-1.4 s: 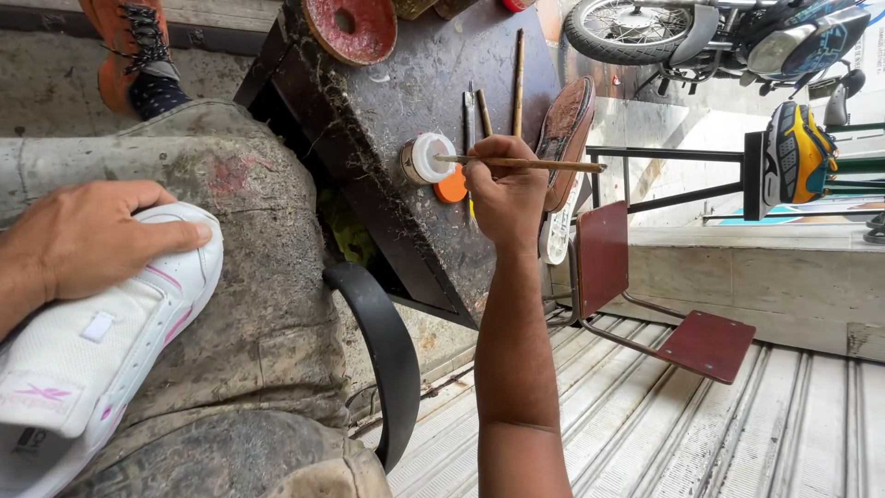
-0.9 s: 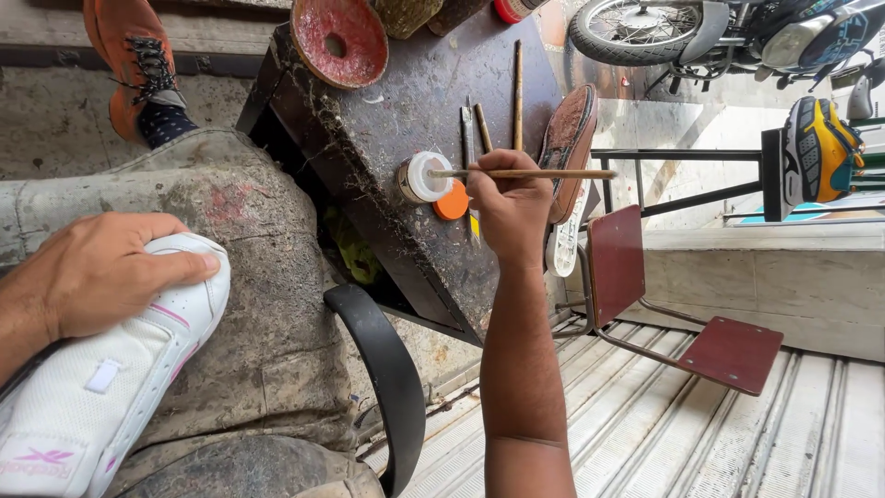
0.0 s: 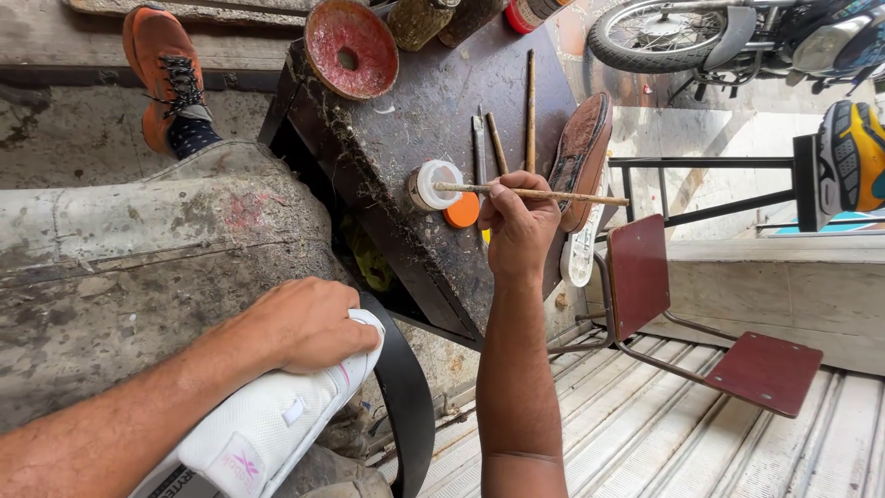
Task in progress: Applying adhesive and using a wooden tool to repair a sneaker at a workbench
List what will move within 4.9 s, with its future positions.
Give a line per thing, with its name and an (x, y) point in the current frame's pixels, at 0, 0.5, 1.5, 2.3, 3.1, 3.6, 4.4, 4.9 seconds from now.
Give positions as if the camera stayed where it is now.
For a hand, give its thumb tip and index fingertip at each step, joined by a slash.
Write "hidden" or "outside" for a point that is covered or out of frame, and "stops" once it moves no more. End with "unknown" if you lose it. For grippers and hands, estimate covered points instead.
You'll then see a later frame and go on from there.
white sneaker with pink logo: (270, 415) (241, 452) (248, 457) (253, 459) outside outside outside outside
wooden-handled glue brush: (531, 194) (541, 331) (481, 399) (473, 413) (402, 319) (284, 315) (356, 327) outside
left hand: (379, 332)/(349, 331) (376, 330)/(352, 330) (353, 332)/(336, 345) (353, 331)/(333, 344) (235, 408)/(253, 345) (118, 487)/(179, 398) outside/(197, 367) outside/(212, 373)
right hand: (497, 188)/(506, 184) (511, 336)/(534, 324) (425, 374)/(440, 388) (419, 374)/(425, 393) (333, 338)/(320, 312) (202, 389)/(195, 362) (271, 328)/(259, 367) outside

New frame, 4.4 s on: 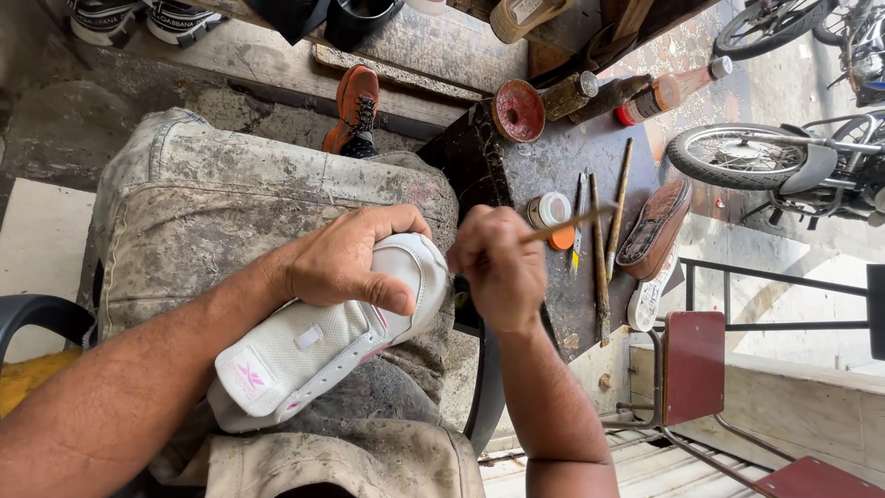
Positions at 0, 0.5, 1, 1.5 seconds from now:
wooden-handled glue brush: (542, 234) (561, 324) (549, 278) (470, 243)
left hand: (420, 295)/(432, 246) (416, 300)/(430, 258) (410, 279)/(423, 246) (418, 276)/(422, 262)
right hand: (499, 221)/(472, 252) (498, 319)/(494, 320) (503, 279)/(493, 300) (448, 256)/(453, 285)

